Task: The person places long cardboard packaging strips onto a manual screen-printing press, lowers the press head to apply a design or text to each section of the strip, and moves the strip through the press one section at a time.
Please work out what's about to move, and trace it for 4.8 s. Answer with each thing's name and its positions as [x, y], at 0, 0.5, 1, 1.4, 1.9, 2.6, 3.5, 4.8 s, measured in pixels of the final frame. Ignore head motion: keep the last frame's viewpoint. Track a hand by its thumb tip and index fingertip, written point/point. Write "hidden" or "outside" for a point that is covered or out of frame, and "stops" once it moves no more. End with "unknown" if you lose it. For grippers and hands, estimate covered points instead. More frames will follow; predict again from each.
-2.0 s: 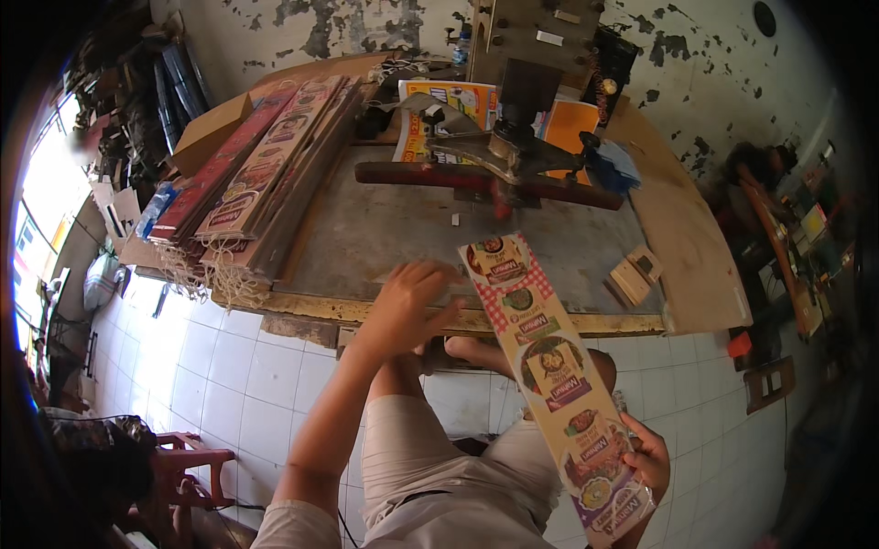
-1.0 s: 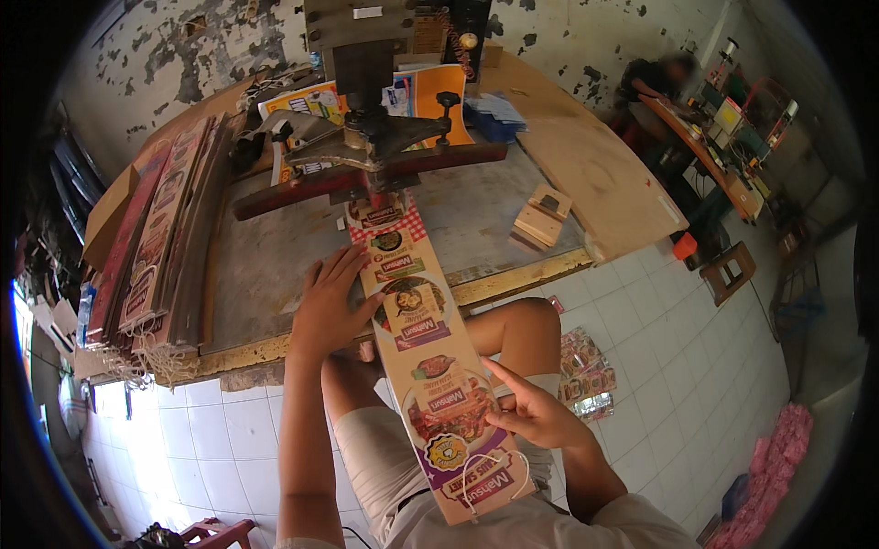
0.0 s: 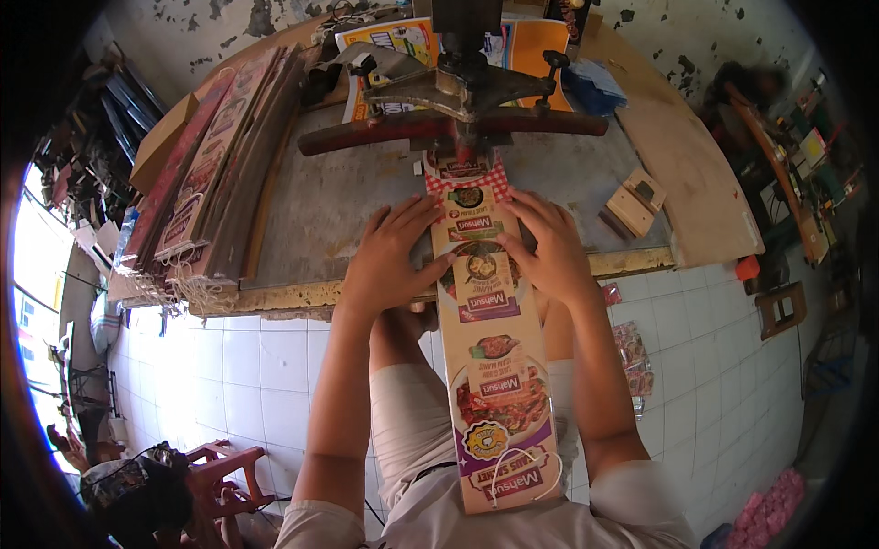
right hand: [501, 238]/[507, 203] [507, 242]/[506, 206] [503, 243]/[505, 205] [503, 243]/[509, 205] [503, 242]/[508, 206] [503, 243]/[510, 205] [503, 244]/[507, 206] [579, 214]/[593, 188]

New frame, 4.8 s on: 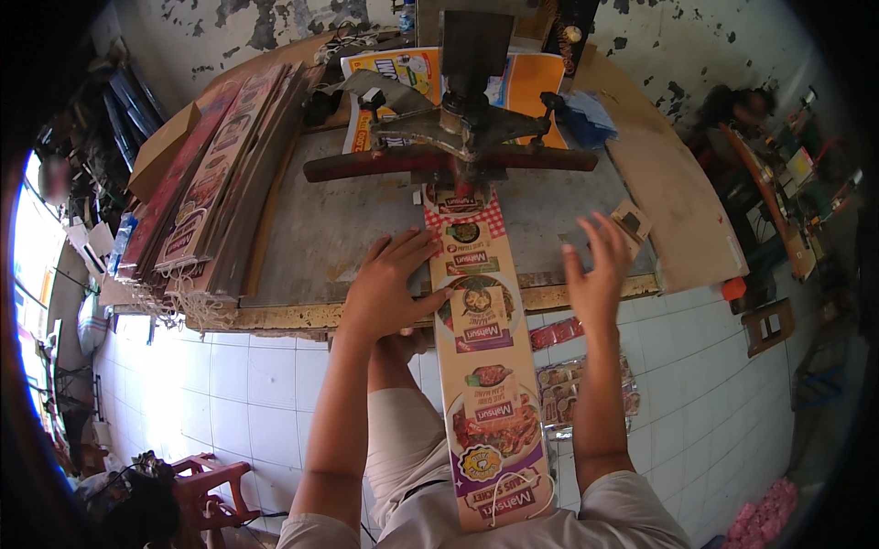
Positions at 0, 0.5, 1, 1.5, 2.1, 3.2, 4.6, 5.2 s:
small wooden block jig: [626, 229] [590, 235] [492, 290] stops
left hand: [443, 292]/[436, 245] [442, 293]/[435, 247] [427, 285]/[436, 249] stops
right hand: [569, 247]/[583, 221] [587, 274]/[594, 250] [525, 328]/[530, 296] [590, 278]/[602, 260] [599, 275]/[602, 262] [581, 279]/[594, 263] [630, 212]/[633, 197] [507, 287]/[489, 229]

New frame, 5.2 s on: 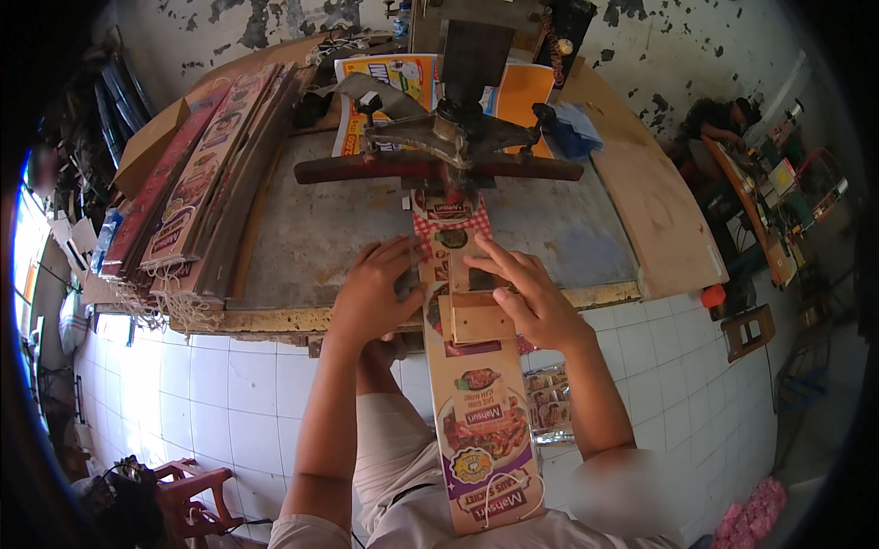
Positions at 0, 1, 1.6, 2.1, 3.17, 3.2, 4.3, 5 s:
small wooden block jig: [479, 294] [479, 297] [478, 298] [479, 301] [471, 301] [471, 301] [473, 299] [493, 278]
left hand: [416, 288]/[423, 255] [417, 286]/[419, 252] [422, 287]/[422, 278] [426, 313]/[426, 287] [440, 302]/[448, 282] [440, 302]/[448, 282] [432, 299]/[437, 270] [424, 296]/[416, 243]
right hand: [495, 292]/[479, 236] [483, 296]/[488, 243] [515, 269]/[521, 245] [514, 278]/[518, 262] [495, 303]/[500, 279] [495, 303]/[500, 279] [498, 313]/[507, 278] [500, 336]/[498, 301]

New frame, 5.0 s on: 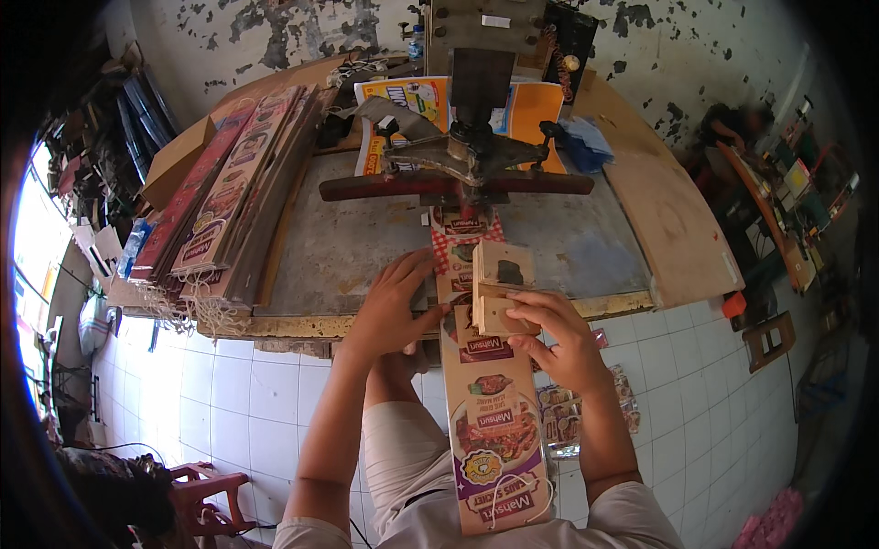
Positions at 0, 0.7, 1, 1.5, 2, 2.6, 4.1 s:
small wooden block jig: [505, 288] [478, 279] [472, 244] [467, 229] stops
right hand: [512, 343]/[509, 310] [491, 325]/[485, 296] [478, 282]/[474, 258] [472, 261]/[467, 241] [477, 260]/[470, 241] [488, 245]/[488, 231] [504, 246]/[496, 228]

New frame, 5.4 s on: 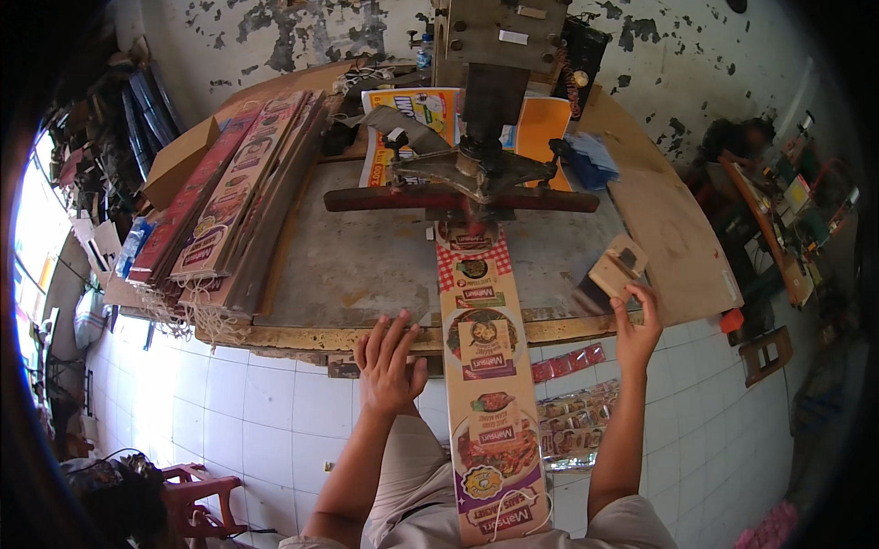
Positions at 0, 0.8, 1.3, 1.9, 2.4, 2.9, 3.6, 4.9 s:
left hand: [420, 355]/[412, 328] [419, 360]/[411, 335] [425, 359]/[410, 336] [423, 360]/[411, 337] [423, 360]/[412, 337] [424, 360]/[411, 337] [422, 359]/[414, 336] [460, 342]/[457, 313]
right hand: [615, 299]/[628, 289] [541, 344]/[533, 320] [542, 346]/[535, 321] [542, 346]/[534, 320] [542, 347]/[534, 321] [541, 347]/[535, 321] [539, 344]/[536, 320] [522, 328]/[522, 302]

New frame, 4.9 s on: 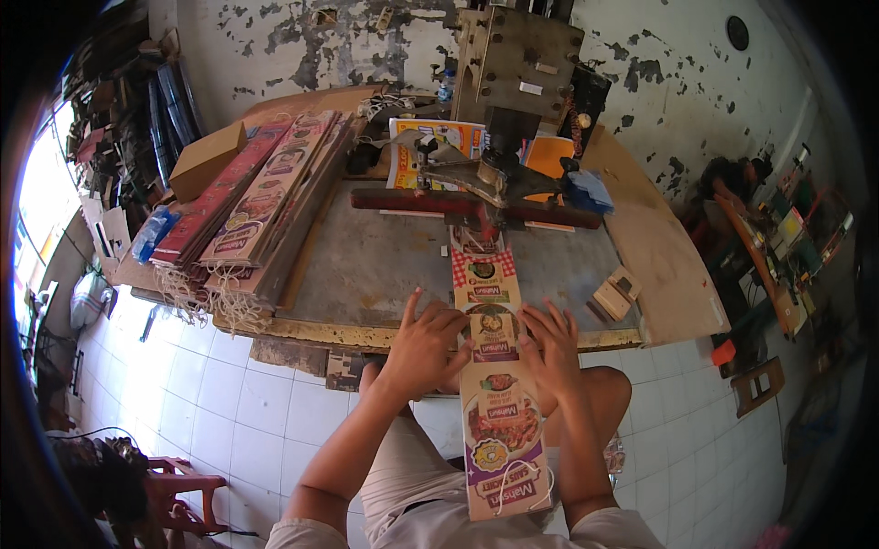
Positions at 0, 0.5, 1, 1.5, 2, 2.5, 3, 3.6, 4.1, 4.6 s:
long printed Mahsuri cardboard strip: [496, 366] [493, 354] [485, 330] [485, 343] stops
left hand: [466, 345]/[465, 320] [475, 333]/[468, 304] [455, 313]/[455, 282] [449, 325]/[450, 289] stops
right hand: [521, 337]/[522, 315] [511, 333]/[522, 305] [502, 306]/[509, 277] [507, 314]/[512, 287] [505, 314]/[513, 289] [505, 314]/[513, 289] [504, 314]/[512, 288] [503, 315]/[511, 288] [502, 314]/[510, 287] [607, 304]/[617, 288]

